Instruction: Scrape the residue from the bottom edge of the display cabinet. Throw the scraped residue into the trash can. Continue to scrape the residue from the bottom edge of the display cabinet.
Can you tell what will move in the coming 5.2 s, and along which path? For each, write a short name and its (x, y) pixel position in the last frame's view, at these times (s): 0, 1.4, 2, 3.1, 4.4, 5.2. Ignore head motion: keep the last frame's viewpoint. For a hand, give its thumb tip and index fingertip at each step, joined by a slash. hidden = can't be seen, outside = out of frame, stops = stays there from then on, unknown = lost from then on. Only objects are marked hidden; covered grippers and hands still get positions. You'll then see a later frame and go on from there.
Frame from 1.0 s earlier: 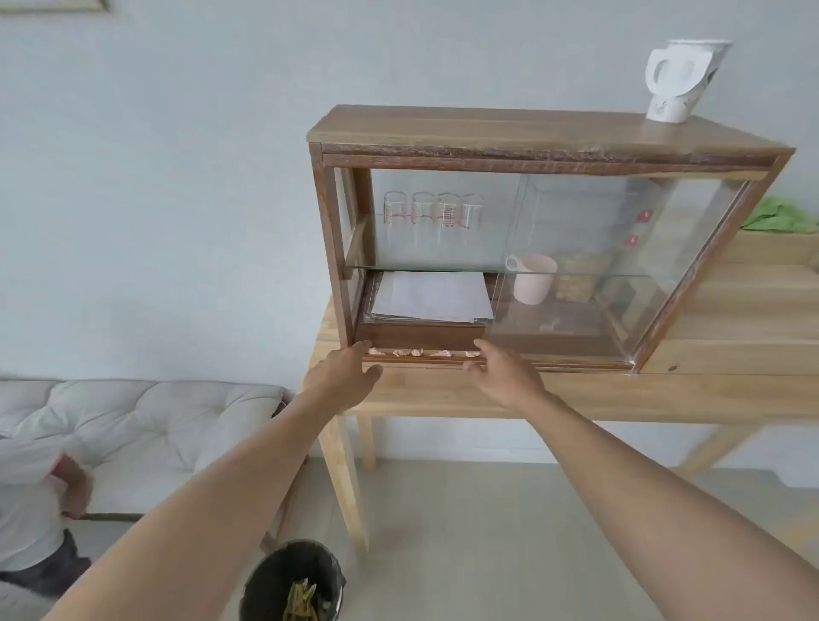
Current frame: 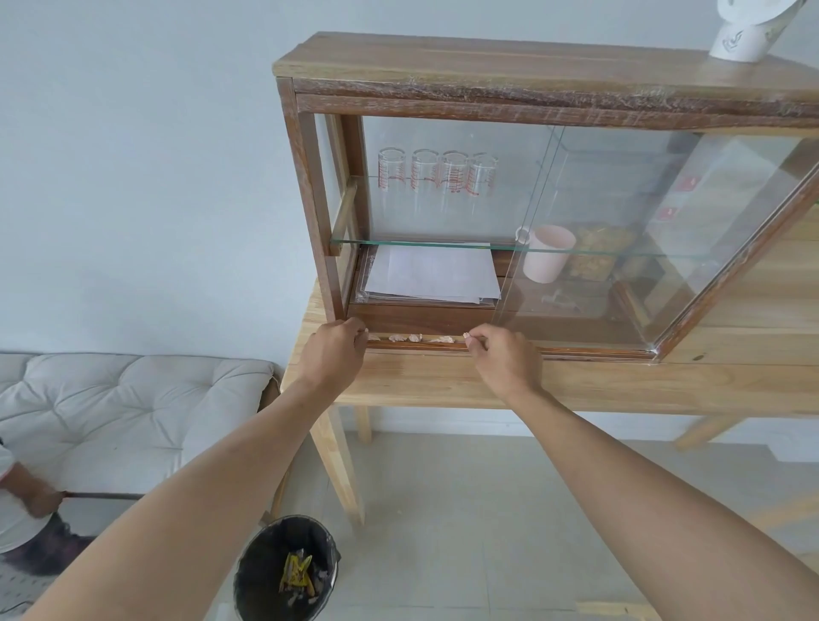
small whitish residue scrap: (372, 337) (276, 483) (254, 591) hidden hidden hidden
small whitish residue scrap: (465, 337) (371, 469) (302, 567) hidden hidden hidden
left hand: (359, 329)/(358, 335) (267, 483)/(263, 492) (244, 596)/(246, 603) (247, 505)/(231, 476) (395, 335)/(399, 336) (411, 337)/(413, 339)
right hand: (472, 336)/(468, 339) (373, 470)/(375, 475) (302, 567)/(307, 574) (280, 490)/(294, 473) (453, 341)/(447, 339) (452, 359)/(456, 362)

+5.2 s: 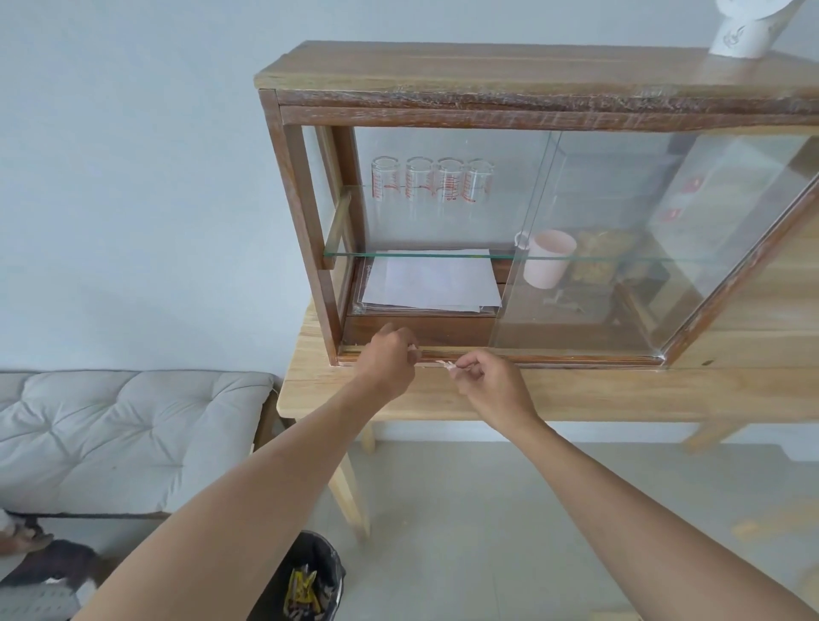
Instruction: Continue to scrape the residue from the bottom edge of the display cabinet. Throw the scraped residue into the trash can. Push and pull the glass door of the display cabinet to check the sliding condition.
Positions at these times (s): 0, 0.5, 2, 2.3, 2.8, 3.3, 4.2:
thin whitish residue strip: (447, 365) (365, 442) hidden hidden hidden hidden hidden
sliding glass cabinet door: (627, 248) (627, 248) (627, 248) (627, 248) (627, 248) (623, 262) (470, 260)
left hand: (410, 349)/(412, 351) (332, 419)/(331, 422) (263, 589)/(257, 562) (277, 519)/(267, 488) (335, 365)/(321, 318) (361, 310)/(299, 236) (362, 318)/(309, 237)
right hand: (453, 371)/(456, 374) (364, 444)/(370, 445) (300, 578)/(304, 568) (335, 506)/(334, 494) (453, 355)/(453, 340) (571, 312)/(568, 231) (465, 297)/(434, 225)

